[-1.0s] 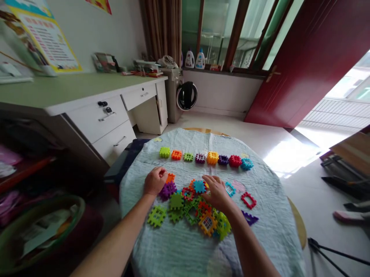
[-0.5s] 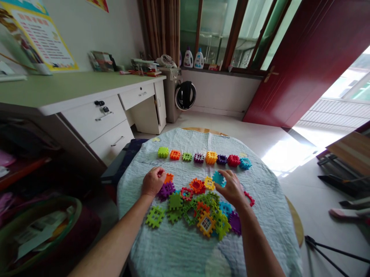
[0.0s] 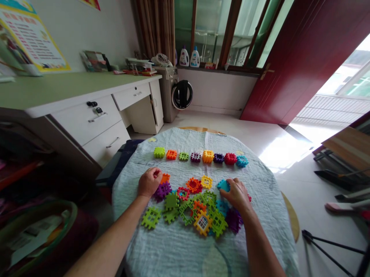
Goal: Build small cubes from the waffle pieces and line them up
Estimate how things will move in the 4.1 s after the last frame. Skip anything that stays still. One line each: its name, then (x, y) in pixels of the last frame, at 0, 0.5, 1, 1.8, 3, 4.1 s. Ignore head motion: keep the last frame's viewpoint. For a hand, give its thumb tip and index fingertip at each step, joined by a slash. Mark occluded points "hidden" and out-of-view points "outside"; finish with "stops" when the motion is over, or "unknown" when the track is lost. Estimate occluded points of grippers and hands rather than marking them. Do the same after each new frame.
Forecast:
solid light blue waffle piece: (223, 185) (223, 185) (235, 175) (242, 157) stops
light blue open-frame waffle piece: (223, 189) (223, 189) (235, 178) hidden hidden hidden
right hand: (222, 189)/(225, 183) (220, 189)/(225, 184) (232, 179)/(234, 171) (245, 163)/(239, 155) (218, 193)/(214, 190) (217, 192)/(214, 189)

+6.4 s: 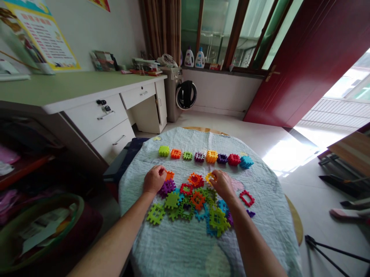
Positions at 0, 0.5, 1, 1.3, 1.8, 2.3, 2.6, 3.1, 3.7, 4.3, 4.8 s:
yellow window waffle piece: (211, 178) (211, 179) (227, 175) (222, 184) (221, 185) (221, 184) (219, 160) (213, 153) stops
yellow window waffle piece: (210, 181) (211, 181) (221, 187) (221, 187) (221, 188) (220, 187) (219, 162) (212, 155) hidden hidden hidden
right hand: (212, 179)/(210, 176) (209, 179)/(212, 176) (223, 177)/(225, 170) (218, 187)/(221, 183) (219, 188)/(221, 182) (219, 188)/(222, 184) (217, 165)/(216, 156) (213, 157)/(210, 150) (224, 170)/(223, 163) (222, 189)/(220, 183) (202, 193)/(203, 191)

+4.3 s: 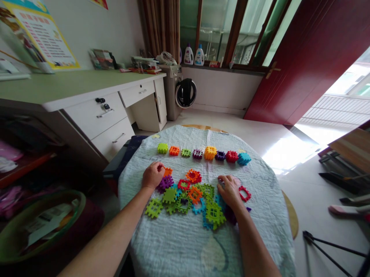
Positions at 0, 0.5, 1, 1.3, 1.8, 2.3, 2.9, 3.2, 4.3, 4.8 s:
green window waffle piece: (207, 190) (203, 186) (199, 190) (216, 180) (214, 182) (208, 188) (205, 187) (205, 186) (217, 180) (218, 180)
green window waffle piece: hidden hidden hidden (207, 192) (207, 192) (207, 192) (205, 190) (205, 189) (217, 183) (218, 183)
right hand: (219, 185)/(217, 180) (199, 189)/(201, 187) (203, 189)/(205, 189) (218, 176)/(220, 176) (211, 192)/(209, 188) (212, 185)/(210, 187) (207, 186)/(209, 189) (201, 190)/(208, 185) (219, 188)/(214, 176) (218, 186)/(217, 175)

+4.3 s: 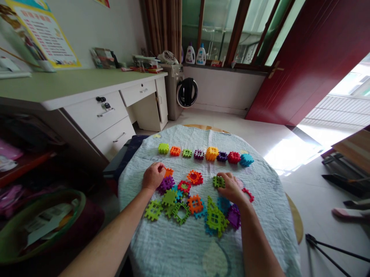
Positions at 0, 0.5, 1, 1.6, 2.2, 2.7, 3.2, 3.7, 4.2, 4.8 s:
green window waffle piece: (219, 182) (220, 181) (219, 182) (196, 160) (186, 150) stops
green window waffle piece: (219, 185) (220, 184) (219, 185) (196, 163) hidden hidden hidden hidden hidden hidden
orange round-hole waffle piece: (195, 177) (195, 177) (195, 177) (195, 177) (195, 177) (195, 177) (195, 177) (192, 175) (210, 176) (217, 180)
solid red waffle piece: (197, 180) (197, 180) (197, 180) (197, 180) (197, 180) (197, 180) (197, 180) (196, 178) (214, 178) (221, 183)
right hand: (221, 189)/(216, 178) (220, 188)/(219, 177) (221, 189)/(219, 177) (197, 167)/(196, 158) (187, 155)/(188, 149) (196, 157)/(197, 147) (212, 183)/(211, 181) (194, 184)/(197, 177) (216, 179)/(216, 178) (216, 183)/(217, 182)

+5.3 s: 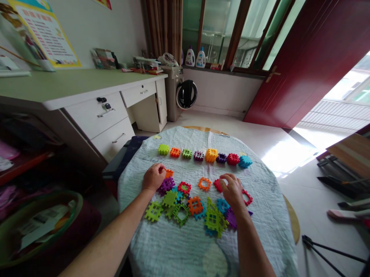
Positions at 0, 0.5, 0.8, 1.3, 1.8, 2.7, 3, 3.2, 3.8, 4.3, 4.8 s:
solid red waffle piece: (219, 185) (227, 183) (249, 192) (244, 194) (243, 193) (234, 155) stops
red open-frame waffle piece: (246, 198) (246, 198) (246, 198) (245, 198) (243, 197) (233, 157) hidden hidden hidden hidden hidden
right hand: (220, 179)/(218, 178) (226, 188)/(226, 177) (246, 195)/(246, 189) (241, 197)/(243, 190) (241, 197)/(244, 191) (235, 160)/(232, 152) (235, 161)/(231, 154) (235, 161)/(231, 154) (235, 161)/(231, 154) (237, 160)/(234, 149) (236, 189)/(237, 185)

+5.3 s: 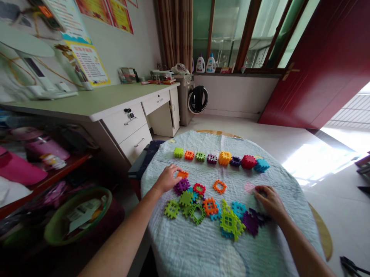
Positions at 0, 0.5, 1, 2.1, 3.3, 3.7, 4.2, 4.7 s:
purple window waffle piece: (183, 185) (186, 182) (186, 184) (197, 175) stops
purple window waffle piece: (179, 189) (179, 189) (186, 188) (187, 186) (190, 184) (191, 174) (198, 174) (197, 173)
left hand: (179, 178)/(182, 173) (179, 191)/(186, 180) (180, 190)/(183, 188) (179, 192)/(188, 186) (185, 185)/(195, 187) (191, 181)/(193, 172) (197, 181)/(197, 174) (197, 182)/(197, 172)

